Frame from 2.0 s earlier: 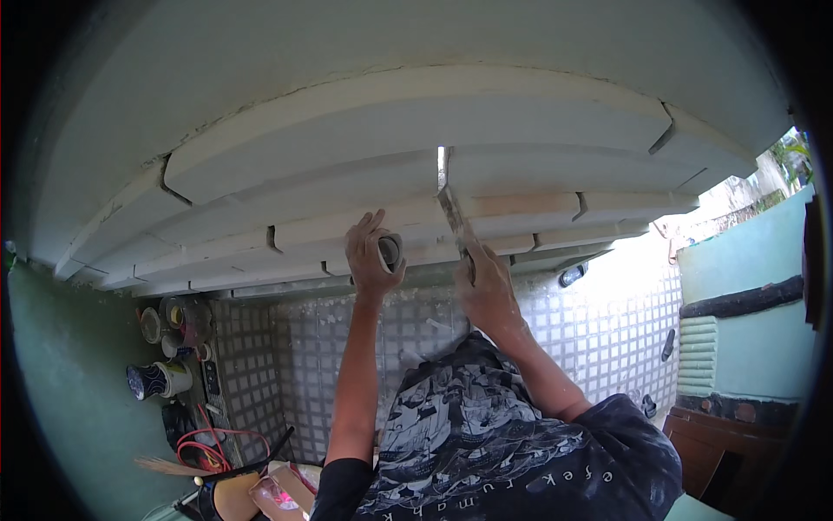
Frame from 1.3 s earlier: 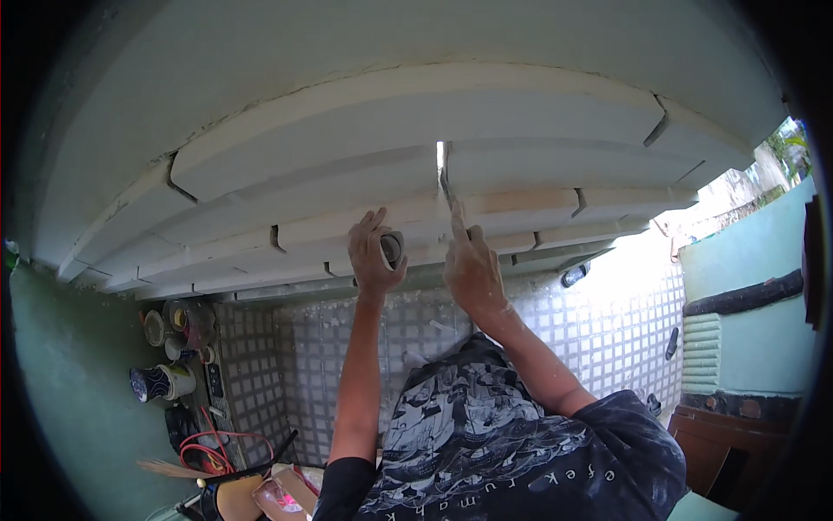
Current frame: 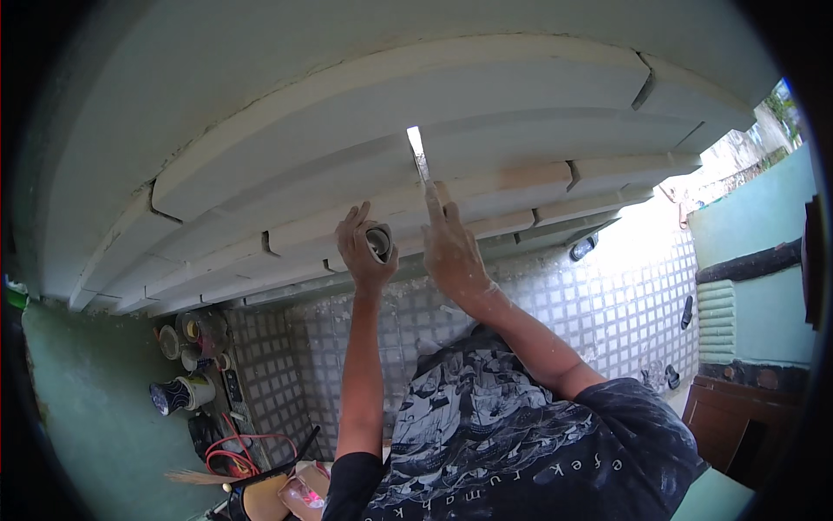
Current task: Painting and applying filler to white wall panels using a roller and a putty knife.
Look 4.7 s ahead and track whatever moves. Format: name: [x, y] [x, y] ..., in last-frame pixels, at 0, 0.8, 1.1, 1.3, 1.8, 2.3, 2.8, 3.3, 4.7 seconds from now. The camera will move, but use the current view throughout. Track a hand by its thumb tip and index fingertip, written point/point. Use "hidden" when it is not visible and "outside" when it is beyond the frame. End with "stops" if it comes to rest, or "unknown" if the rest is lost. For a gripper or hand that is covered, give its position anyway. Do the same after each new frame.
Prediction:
metal putty knife: [427, 186] [422, 240] [413, 242] [371, 275] [313, 331] [336, 386] [281, 370] [239, 362] [175, 359]
white roller: [376, 242] [432, 299] [430, 293] [411, 295] [389, 222] [328, 253] [287, 369] [259, 356] [182, 352]
left hand: [387, 242]/[375, 227] [426, 297]/[430, 264] [428, 282]/[428, 253] [411, 293]/[409, 278] [347, 331]/[323, 320] [335, 385]/[326, 381] [283, 389]/[297, 362] [253, 359]/[253, 347] [181, 358]/[186, 355]
right hand: [431, 230]/[437, 182] [455, 278]/[450, 245] [451, 278]/[442, 252] [418, 320]/[416, 269] [375, 260]/[381, 216] [334, 264]/[324, 230] [297, 390]/[281, 360] [256, 365]/[243, 342] [176, 355]/[178, 345]

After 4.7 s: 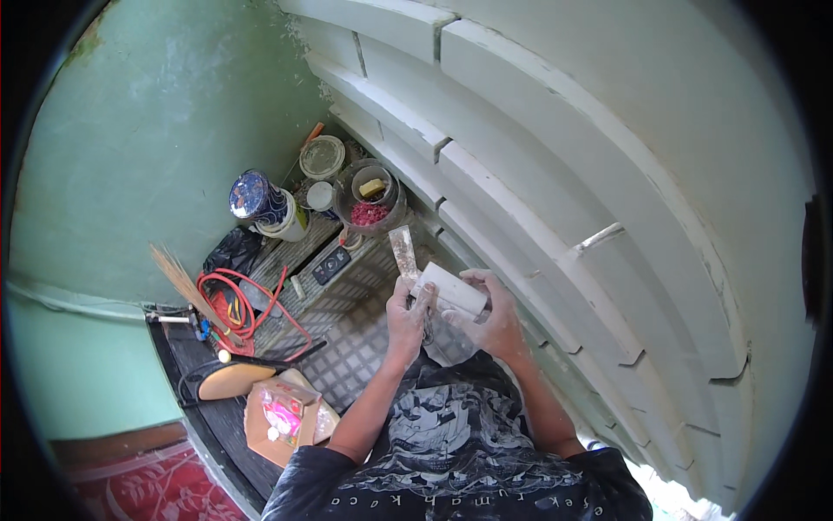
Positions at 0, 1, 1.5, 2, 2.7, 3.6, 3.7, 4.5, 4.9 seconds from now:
metal putty knife: [407, 263] [402, 256] [414, 264] [413, 278] [393, 304] [375, 299] [378, 294] [368, 296] [362, 303]
white roller: [450, 292] [434, 300] [537, 263] [502, 205] [489, 263] [508, 188] [512, 183] [486, 169] [502, 188]
left hand: [429, 284]/[429, 281] [413, 288]/[416, 286] [429, 289]/[428, 283] [429, 298]/[426, 287] [412, 319]/[405, 308] [392, 316]/[386, 309] [396, 316]/[391, 307] [386, 318]/[383, 309] [381, 323]/[377, 315]
right hand: [455, 298]/[461, 285] [445, 321]/[460, 312] [514, 290]/[509, 266] [499, 233]/[487, 211] [493, 282]/[490, 270] [485, 244]/[487, 216] [484, 238]/[488, 212] [470, 225]/[473, 203] [486, 239]/[491, 215]

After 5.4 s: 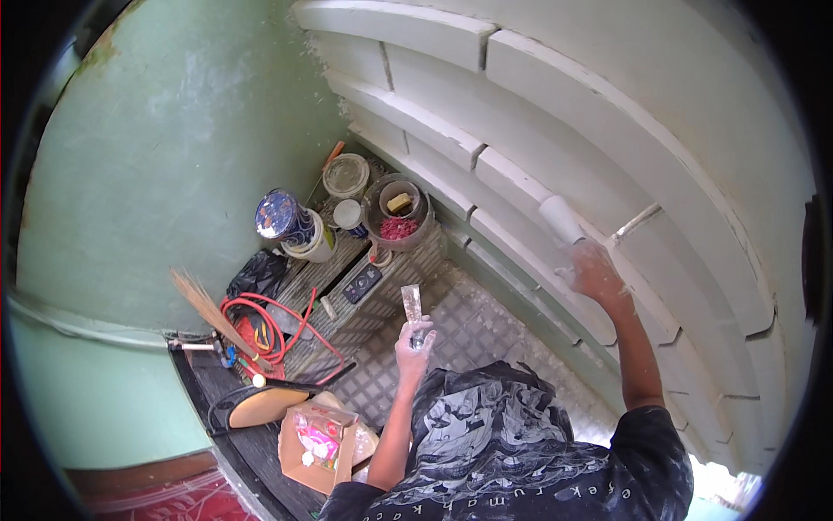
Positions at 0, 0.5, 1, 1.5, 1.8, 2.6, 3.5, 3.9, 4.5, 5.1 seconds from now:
metal putty knife: [414, 314] [419, 311] [431, 306] [424, 309] [422, 309] [423, 299] [439, 300] [453, 299] [459, 305] [466, 334]
white roller: [562, 220] [569, 232] [554, 212] [548, 210] [538, 186] [596, 218] [652, 267] [676, 299] [695, 316] [651, 306]
left hand: [432, 334]/[428, 326] [439, 330]/[434, 322] [449, 329]/[444, 319] [440, 331]/[436, 322] [439, 331]/[435, 322] [436, 322]/[433, 311] [449, 324]/[449, 313] [459, 324]/[459, 313] [464, 331]/[465, 322] [476, 355]/[476, 344]
right hand: [560, 263]/[561, 243] [572, 266]/[571, 250] [549, 256]/[546, 243] [550, 236]/[536, 221] [536, 230]/[520, 217] [578, 264]/[567, 245] [647, 291]/[638, 277] [668, 322]/[668, 304] [675, 333]/[676, 315] [651, 337]/[648, 316]

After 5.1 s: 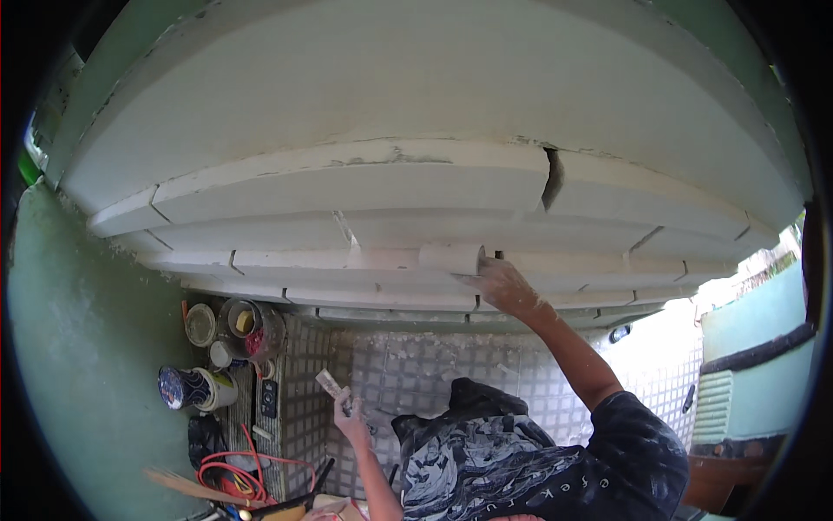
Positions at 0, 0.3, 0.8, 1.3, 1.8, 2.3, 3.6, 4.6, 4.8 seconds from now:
metal putty knife: [336, 391] [375, 405] [412, 438] [459, 457] [423, 439] [406, 415] [396, 436] [382, 442] [375, 441]
white roller: [452, 258] [439, 261] [444, 244] [456, 259] [412, 234] [408, 245] [420, 240] [479, 232] [487, 222]
left hand: [358, 401]/[351, 393] [401, 413]/[392, 408] [436, 436]/[427, 434] [480, 448]/[469, 448] [446, 430]/[436, 430] [429, 412]/[419, 411] [421, 440]/[411, 437] [405, 444]/[394, 439] [401, 442]/[390, 438]
right hand: [480, 280]/[454, 269] [471, 283]/[445, 275] [468, 276]/[446, 265] [482, 279]/[458, 274] [442, 266]/[414, 257] [436, 267]/[411, 263] [448, 250]/[428, 250] [509, 250]/[493, 247] [519, 248]/[499, 246]

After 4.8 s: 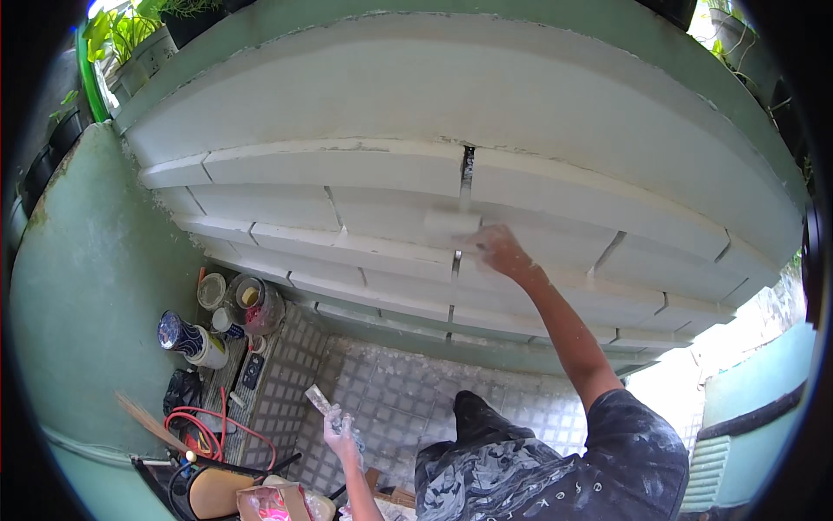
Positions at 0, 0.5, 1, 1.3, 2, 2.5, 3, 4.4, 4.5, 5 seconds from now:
metal putty knife: [325, 408] [370, 424] [427, 414] [460, 403] [508, 363] [517, 412] [540, 443] [584, 401] [584, 395] [594, 357]
white roller: [453, 223] [474, 219] [487, 259] [534, 262] [538, 305] [553, 394] [549, 429] [649, 298] [647, 293] [686, 276]
left hand: [349, 417]/[340, 409] [390, 430]/[379, 422] [446, 420]/[435, 414] [479, 408]/[466, 403] [529, 370]/[510, 363] [519, 408]/[504, 401] [529, 440]/[520, 430] [596, 403]/[587, 397] [598, 400]/[590, 393] [599, 373]/[594, 365]
right hand: [481, 249]/[461, 244] [488, 254]/[471, 246] [512, 278]/[498, 268] [557, 283]/[544, 272] [563, 324]/[550, 323] [557, 398]/[539, 390] [570, 433]/[557, 419] [659, 315]/[652, 306] [664, 309]/[656, 303] [685, 296]/[686, 288]

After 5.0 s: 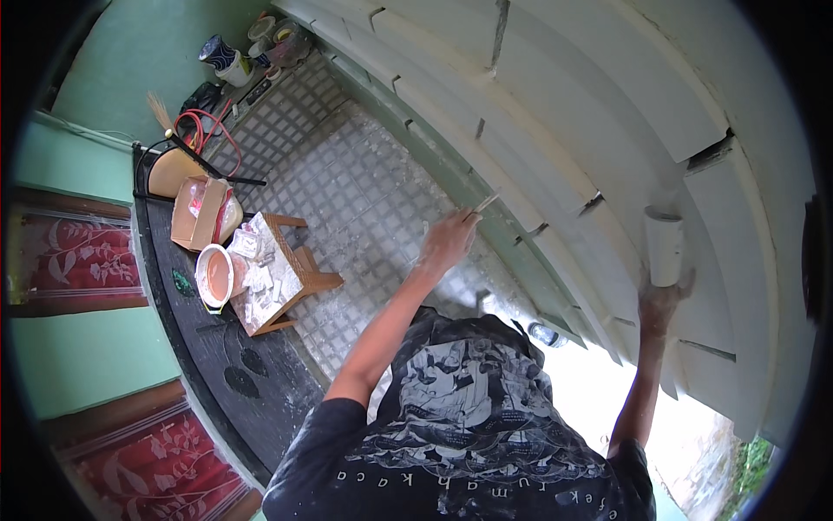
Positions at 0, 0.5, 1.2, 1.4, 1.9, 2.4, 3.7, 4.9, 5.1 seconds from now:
metal putty knife: [478, 210] [480, 219] [476, 242] [478, 251] [455, 263] [481, 272] [485, 384] [523, 374] [509, 385]
white roller: [665, 246] [631, 247] [581, 190] [621, 168] [643, 296] [689, 357] [695, 372] [673, 343] [705, 352]
left hand: [469, 232]/[472, 219] [466, 240]/[473, 226] [472, 258]/[475, 250] [474, 266]/[478, 259] [455, 280]/[459, 273] [485, 289]/[489, 283] [491, 395]/[494, 386] [529, 387]/[531, 379] [519, 396]/[522, 386]
right hand: [645, 270]/[652, 257] [630, 270]/[632, 261] [598, 236]/[593, 222] [602, 221]/[599, 215] [653, 328]/[652, 332] [685, 373]/[683, 370] [690, 389]/[692, 383] [672, 366]/[673, 359] [688, 370]/[690, 366]

